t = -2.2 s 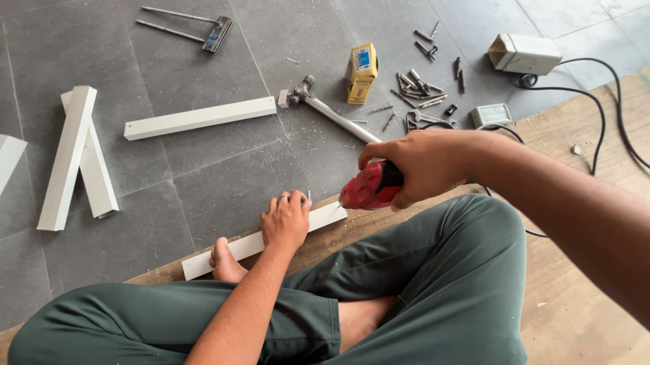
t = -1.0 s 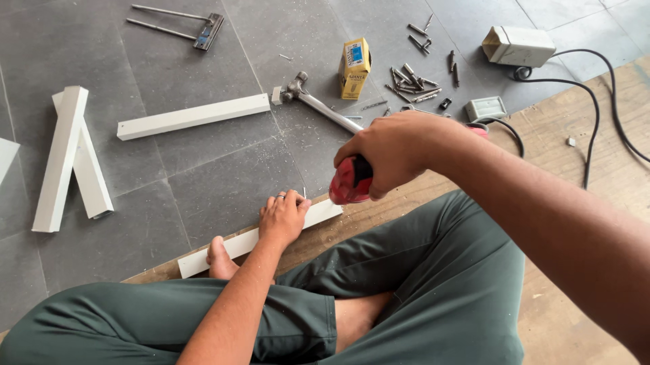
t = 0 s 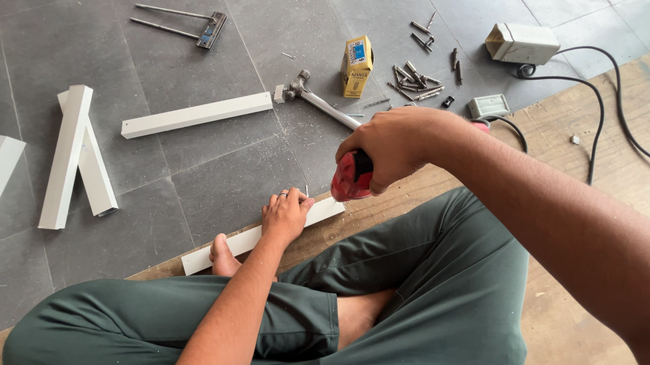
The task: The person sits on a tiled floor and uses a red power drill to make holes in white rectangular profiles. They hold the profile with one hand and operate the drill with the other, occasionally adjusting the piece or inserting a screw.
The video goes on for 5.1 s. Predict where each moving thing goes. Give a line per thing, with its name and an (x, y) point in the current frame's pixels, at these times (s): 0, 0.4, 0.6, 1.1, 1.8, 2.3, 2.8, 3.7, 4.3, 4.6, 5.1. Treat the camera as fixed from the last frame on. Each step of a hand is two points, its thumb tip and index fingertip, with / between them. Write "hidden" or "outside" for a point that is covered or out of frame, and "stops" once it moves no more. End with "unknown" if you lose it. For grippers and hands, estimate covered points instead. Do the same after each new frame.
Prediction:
right hand: (383, 194)/(344, 163) (391, 196)/(350, 156) (392, 193)/(383, 158) (381, 195)/(366, 160) stops

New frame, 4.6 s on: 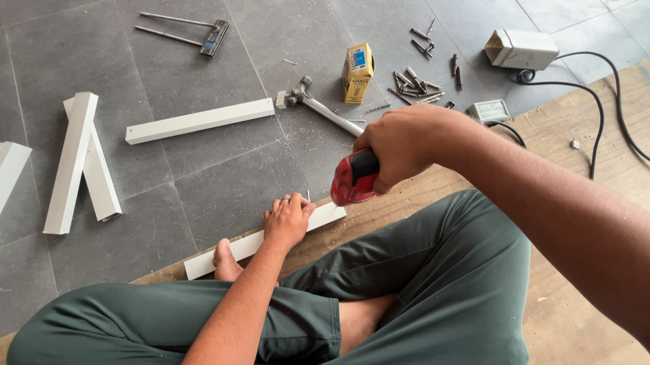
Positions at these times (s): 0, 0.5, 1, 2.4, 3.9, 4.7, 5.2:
red power drill: (353, 178) (355, 178) (355, 179) (356, 179) (355, 182) (352, 180) (375, 139)
left hand: (319, 200)/(308, 200) (319, 201)/(308, 201) (319, 200)/(308, 201) (319, 199)/(309, 200) (317, 201)/(308, 200) (325, 211)/(308, 200) (328, 215)/(309, 200)
right hand: (389, 194)/(365, 164) (387, 197)/(369, 165) (388, 197)/(368, 166) (388, 197)/(369, 166) (388, 199)/(364, 170) (390, 194)/(364, 169) (412, 162)/(389, 125)

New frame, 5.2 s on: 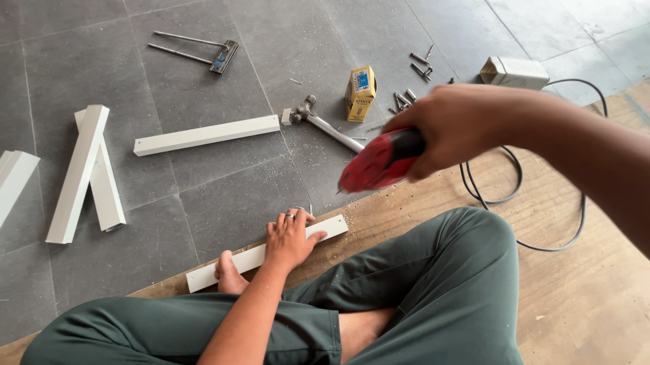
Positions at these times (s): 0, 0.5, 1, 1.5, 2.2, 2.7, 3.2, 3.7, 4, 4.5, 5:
red power drill: (381, 162) (424, 184) (409, 178) (409, 175) (476, 199) stops
white rectangular profile: (267, 253) (262, 202) (251, 173) (261, 154) (243, 208) (260, 219) (259, 221) (256, 225) (256, 223) (253, 217) (241, 204)
small silver screw: (359, 138) (359, 138) (359, 138) (359, 138) (359, 138) (355, 128) (349, 144) (325, 179) (323, 179) (321, 170) (319, 161)
left hand: (330, 231)/(312, 216) (308, 184)/(294, 164) (305, 133)/(284, 110) (304, 121)/(274, 98) (299, 189)/(287, 164) (315, 199)/(301, 178) (312, 202)/(300, 180) (311, 206)/(298, 184) (313, 204)/(297, 185) (309, 195)/(295, 175) (295, 186)/(300, 176)
right hand: (414, 183)/(392, 148) (447, 205)/(431, 173) (435, 194)/(426, 171) (421, 193)/(426, 166) (472, 162)/(467, 195) (352, 117)/(347, 109) (346, 140)/(345, 123) (325, 171)/(327, 166) (323, 172)/(324, 168) (319, 176)/(317, 169) (318, 183)/(320, 151)

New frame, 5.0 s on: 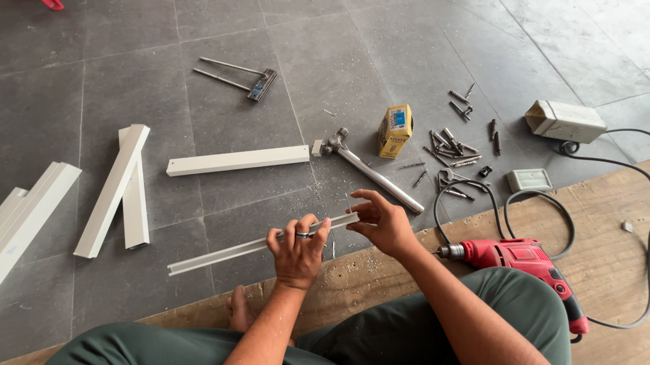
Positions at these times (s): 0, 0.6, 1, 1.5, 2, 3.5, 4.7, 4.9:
red power drill: (513, 259) (513, 259) (513, 259) (513, 259) (513, 259) (480, 227) (411, 257) (397, 249)
white rectangular profile: (264, 244) (266, 254) (266, 255) (292, 180) (278, 274) (285, 292) stops
small silver screw: (348, 203) (340, 197) (348, 212) (322, 246) stops
left hand: (322, 229)/(327, 220) (319, 229)/(323, 209) (318, 227)/(323, 208) (298, 190)/(274, 163) (230, 252)/(171, 265) (320, 297)/(305, 273) (319, 298)/(304, 273) (326, 295)/(312, 270)
right hand: (346, 228)/(351, 195) (351, 212)/(360, 205) (352, 218)/(358, 215) (366, 202)/(383, 181) (347, 260)/(344, 246) (496, 248)/(528, 212) (431, 289)/(425, 222) (422, 279)/(402, 226)

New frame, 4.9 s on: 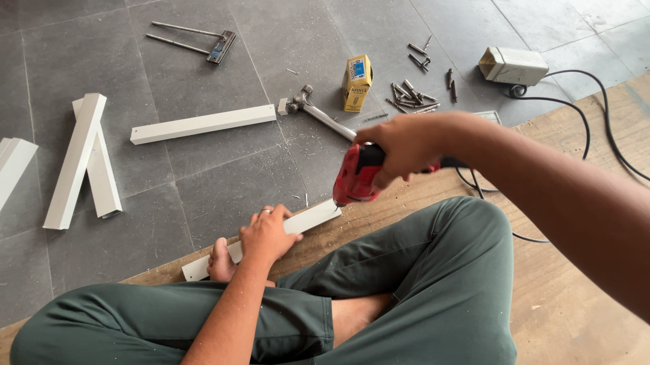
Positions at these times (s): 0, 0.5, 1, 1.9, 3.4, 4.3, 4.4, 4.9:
red power drill: (357, 174) (353, 180) (353, 181) (349, 183) stops
left hand: (303, 237)/(288, 217) (304, 234)/(297, 214) (313, 229)/(305, 210) stops
right hand: (378, 193)/(361, 156) (385, 198)/(352, 175) (385, 200)/(351, 172) (382, 200)/(344, 172) (381, 196)/(341, 171) (378, 199)/(337, 176) (377, 200)/(336, 178) (380, 197)/(341, 173)

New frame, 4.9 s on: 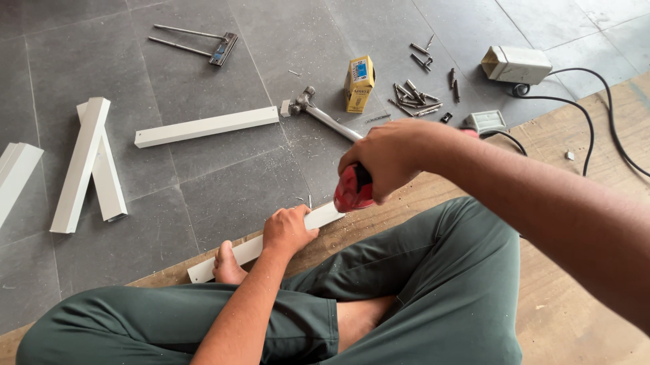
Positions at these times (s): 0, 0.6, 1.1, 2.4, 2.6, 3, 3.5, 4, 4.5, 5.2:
right hand: (387, 201)/(348, 177) (387, 201)/(348, 178) (387, 201)/(348, 177) (388, 202)/(347, 176) (388, 199)/(347, 177) (394, 200)/(364, 170) stops

